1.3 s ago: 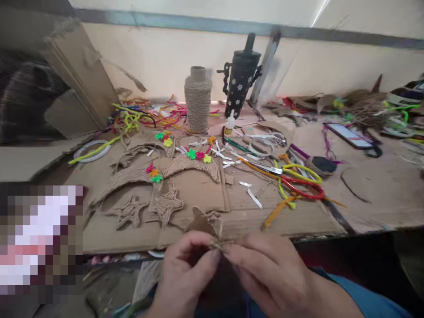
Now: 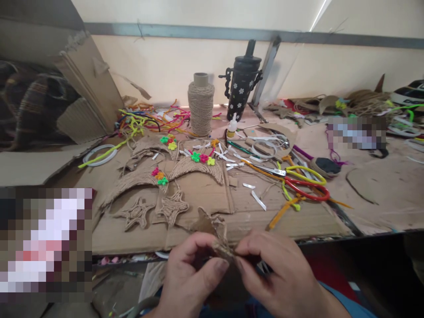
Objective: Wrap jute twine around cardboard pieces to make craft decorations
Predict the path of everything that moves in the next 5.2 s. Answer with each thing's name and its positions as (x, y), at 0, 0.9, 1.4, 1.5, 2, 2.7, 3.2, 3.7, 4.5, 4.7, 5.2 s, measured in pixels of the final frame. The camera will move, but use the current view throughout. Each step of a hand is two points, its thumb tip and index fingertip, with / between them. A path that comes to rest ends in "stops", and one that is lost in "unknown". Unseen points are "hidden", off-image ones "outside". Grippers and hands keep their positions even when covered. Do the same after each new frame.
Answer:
jute-wrapped crescent with flowers: (227, 261) (236, 251) (237, 256) (237, 256) (241, 262) (237, 258) (242, 230) (223, 179) (216, 176) (212, 177) (215, 175)
left hand: (226, 257)/(224, 253) (216, 231)/(212, 227) (218, 233)/(219, 243) (219, 233)/(220, 243) (219, 240)/(219, 246) (220, 248)/(224, 256) (221, 215)/(225, 226) (198, 162)/(201, 167) (214, 167)/(214, 168) (217, 170)/(215, 173) (217, 177)/(217, 178)
right hand: (239, 250)/(237, 262) (255, 244)/(250, 255) (253, 247)/(249, 261) (255, 247)/(251, 261) (256, 252)/(253, 266) (256, 255)/(254, 266) (257, 212)/(256, 226) (227, 157)/(223, 164) (221, 166)/(214, 161) (217, 167)/(210, 168) (223, 174)/(220, 173)

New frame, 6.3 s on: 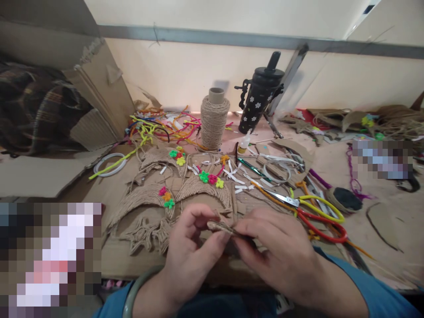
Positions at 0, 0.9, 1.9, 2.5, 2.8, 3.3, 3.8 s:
jute-wrapped crescent with flowers: (225, 232) (234, 248) (238, 256) (223, 243) (219, 244) (215, 243) (216, 241)
left hand: (225, 230)/(216, 218) (228, 232)/(221, 226) (234, 241)/(226, 234) (221, 226)/(213, 218) (213, 219)/(211, 217) (210, 214)/(209, 222) (212, 212)/(211, 221)
right hand: (236, 232)/(236, 241) (234, 227)/(236, 235) (234, 230)/(239, 234) (239, 238)/(231, 226) (237, 238)/(227, 232) (232, 239)/(224, 234) (224, 228)/(222, 224)

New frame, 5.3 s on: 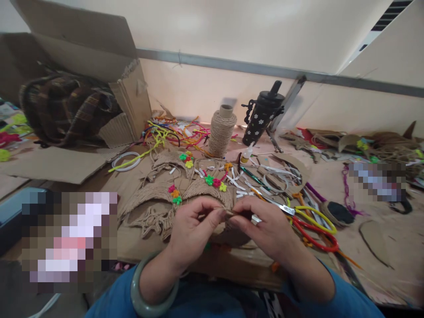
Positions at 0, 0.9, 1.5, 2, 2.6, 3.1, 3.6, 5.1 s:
jute-wrapped crescent with flowers: (229, 227) (239, 195) (246, 213) (244, 208) (251, 207) (246, 208) (238, 202) (238, 210)
left hand: (223, 211)/(224, 217) (192, 187)/(191, 187) (220, 208)/(222, 211) (212, 201)/(212, 204) (220, 216)/(222, 215) (219, 212)/(220, 213) (216, 209)/(215, 212) (223, 215)/(220, 215)
right hand: (231, 217)/(232, 219) (255, 192)/(253, 194) (260, 200)/(251, 199) (266, 174)/(266, 182) (285, 129)/(281, 130) (279, 139)/(275, 141) (242, 180)/(241, 188) (224, 194)/(227, 200)

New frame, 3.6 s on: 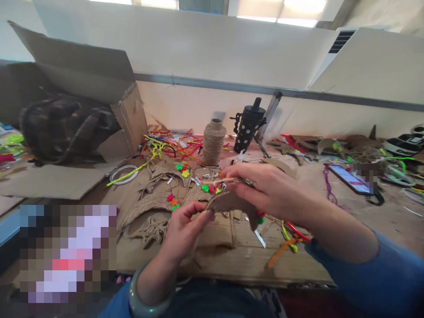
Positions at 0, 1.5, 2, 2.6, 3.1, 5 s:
jute-wrapped crescent with flowers: (231, 202) (232, 210) (231, 209) (240, 179) (224, 213) (237, 155)
left hand: (213, 211)/(212, 214) (219, 216)/(217, 217) (218, 213)/(214, 216) (194, 214)/(186, 193) (211, 211)/(201, 179) (170, 159)/(165, 155)
right hand: (232, 182)/(231, 189) (218, 197)/(222, 202) (244, 161)/(261, 177) (254, 88)/(255, 109) (212, 137)/(224, 157) (249, 155)/(251, 156)

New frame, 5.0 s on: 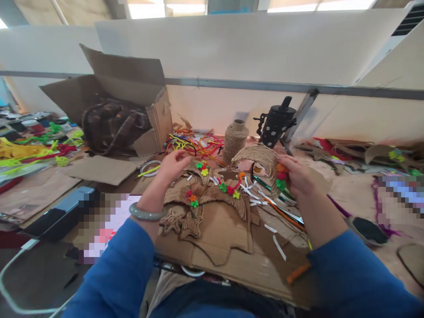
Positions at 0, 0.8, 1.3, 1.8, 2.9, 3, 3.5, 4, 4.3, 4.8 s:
jute-wrapped crescent with flowers: (260, 157) (252, 154) (243, 140) (221, 128) (198, 159) (198, 159) (195, 160) (195, 162) (190, 164) (190, 165)
left hand: (192, 157)/(187, 153) (197, 161)/(196, 157) (194, 160)/(194, 157) (193, 160)/(192, 157) (193, 162)/(193, 156) (193, 162)/(192, 156) (191, 159)/(189, 150) (189, 175)/(181, 158) (194, 212)/(196, 198) (197, 239)/(200, 229)
right hand: (273, 158)/(276, 160) (263, 152)/(266, 153) (255, 141)/(257, 142) (231, 123)/(231, 128) (198, 152)/(199, 151) (198, 152)/(199, 151) (199, 153)/(201, 151) (201, 153)/(202, 150) (201, 166)/(201, 160) (199, 167)/(201, 160)

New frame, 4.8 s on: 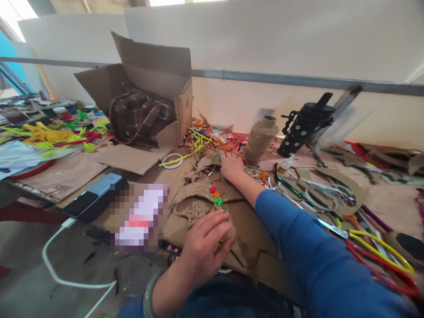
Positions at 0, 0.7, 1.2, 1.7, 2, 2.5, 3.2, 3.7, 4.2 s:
jute crescent with pink, orange and green flowers: (197, 190) (197, 190) (197, 190) (197, 190) (197, 190) (197, 190) (200, 179) (208, 158) (210, 162)
left hand: (228, 236)/(233, 227) (215, 236)/(221, 230) (217, 239)/(222, 233) (218, 239)/(222, 232) (218, 239)/(222, 232) (218, 238)/(223, 232) (214, 239)/(221, 233) stops
right hand: (220, 163)/(222, 156) (197, 181)/(197, 176) (192, 175)/(194, 168) (188, 173)/(197, 169) (192, 176)/(198, 172) (192, 172)/(194, 167) (208, 187)/(206, 175) (216, 167)/(215, 151) (223, 170)/(222, 156)

